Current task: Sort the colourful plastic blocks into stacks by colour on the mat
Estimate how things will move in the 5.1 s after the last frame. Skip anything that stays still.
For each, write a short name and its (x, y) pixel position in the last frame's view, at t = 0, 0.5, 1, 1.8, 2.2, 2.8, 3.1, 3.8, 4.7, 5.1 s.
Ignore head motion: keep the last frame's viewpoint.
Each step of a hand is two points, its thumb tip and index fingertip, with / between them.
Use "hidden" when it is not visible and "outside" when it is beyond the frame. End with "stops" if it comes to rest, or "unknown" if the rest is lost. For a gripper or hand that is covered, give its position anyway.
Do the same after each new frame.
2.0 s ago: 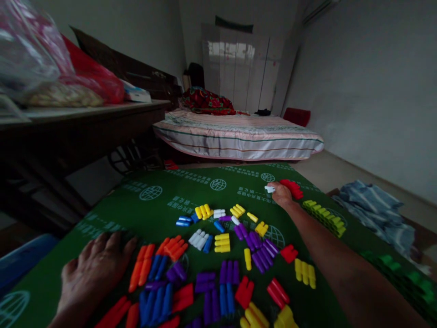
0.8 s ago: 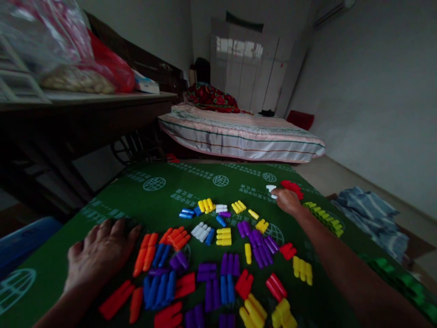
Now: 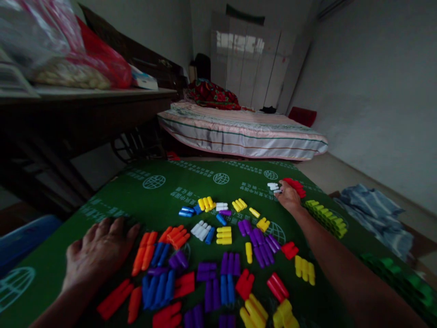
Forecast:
white plastic block: (222, 206) (222, 206) (222, 206) (253, 196) (268, 191) (279, 193) (278, 192) (282, 197) stops
white three-peg block: (201, 231) (201, 231) (201, 231) (201, 231) (201, 231) (201, 231) (201, 231) (201, 231) (249, 217) (291, 222)
left hand: (136, 225)/(123, 219) (136, 226)/(123, 220) (136, 226)/(123, 220) (136, 225)/(124, 220) (137, 225)/(125, 220) (137, 226)/(124, 220) (138, 224)/(125, 220) (140, 227)/(127, 222) (143, 229)/(132, 225) (146, 227)/(134, 224)
right hand: (276, 193)/(278, 182) (276, 192)/(280, 181) (224, 205)/(223, 201) (214, 209)/(214, 208) (268, 195)/(263, 190) (278, 196)/(279, 188) (278, 196)/(279, 188) (249, 211)/(245, 205) (248, 225)/(245, 216) (292, 226)/(292, 219)

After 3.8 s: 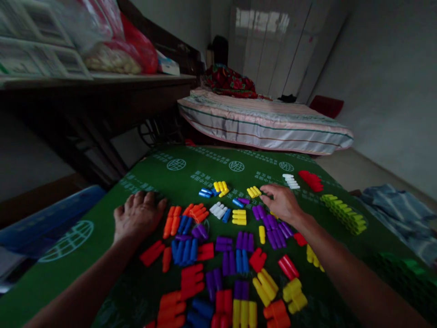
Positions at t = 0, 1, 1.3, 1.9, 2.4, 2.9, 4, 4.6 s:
white three-peg block: (218, 210) (263, 201) (304, 210) (301, 198) (299, 190) (299, 191) (301, 194) (304, 197)
right hand: (262, 196)/(258, 191) (261, 208)/(259, 200) (304, 215)/(304, 209) unknown

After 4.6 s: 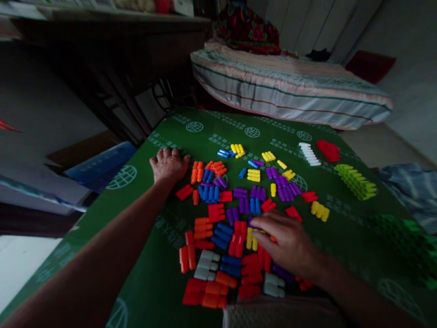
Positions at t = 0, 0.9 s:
white double block piece: (207, 265) (209, 241)
right hand: (255, 229)/(251, 232) (211, 264)/(209, 255)

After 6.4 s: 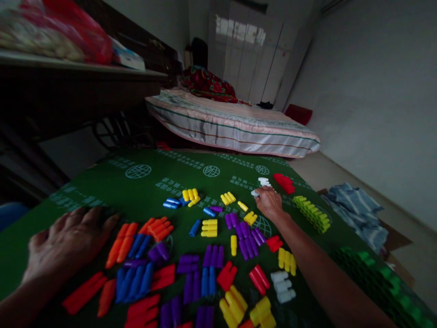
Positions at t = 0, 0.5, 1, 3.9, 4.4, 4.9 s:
white double block piece: (283, 286) (283, 286) (283, 286) (276, 189) (273, 187) hidden
white plastic block: (255, 193) (254, 196) (272, 183) hidden hidden hidden
right hand: (257, 198)/(255, 195) (255, 201)/(253, 198) (271, 185)/(272, 179) (275, 192)/(276, 184) (272, 191)/(273, 183) (276, 191)/(279, 188)

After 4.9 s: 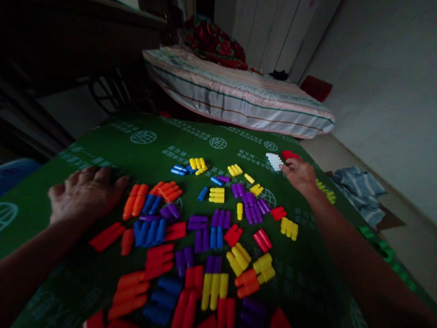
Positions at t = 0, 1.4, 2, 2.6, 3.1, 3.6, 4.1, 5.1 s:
left hand: (129, 174)/(113, 174) (126, 175)/(111, 174) (125, 174)/(110, 174) (126, 175)/(110, 174) (124, 175)/(110, 174) (120, 179)/(110, 177) (119, 193)/(116, 188) (127, 256)/(135, 237)
right hand: (281, 165)/(285, 162) (286, 179)/(287, 176) (276, 160)/(278, 159) (276, 159)/(278, 160) (278, 176)/(276, 176) (282, 260)/(283, 239) (277, 263)/(279, 243) (277, 256)/(277, 240)

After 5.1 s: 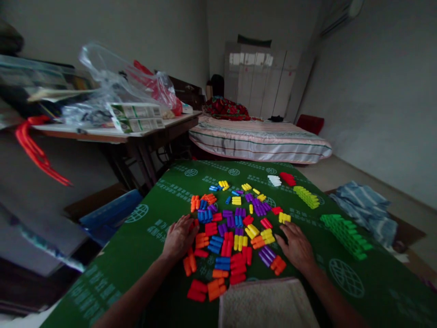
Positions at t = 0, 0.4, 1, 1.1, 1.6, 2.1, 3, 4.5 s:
yellow plastic block: (285, 218) (285, 218) (285, 218) (285, 218) (285, 218) (275, 209) (258, 195) (265, 192)
left hand: (196, 227)/(195, 222) (197, 236)/(199, 229) (200, 242)/(200, 234) (201, 242)/(201, 234) (204, 238)/(203, 233) (187, 207)/(187, 206) (193, 195)/(194, 197) (193, 196)/(193, 197)
right hand: (278, 235)/(279, 227) (279, 235)/(279, 228) (279, 235)/(281, 227) (279, 234)/(280, 227) (279, 234)/(279, 226) (272, 210)/(274, 203) (253, 198)/(253, 195) (267, 196)/(262, 195)

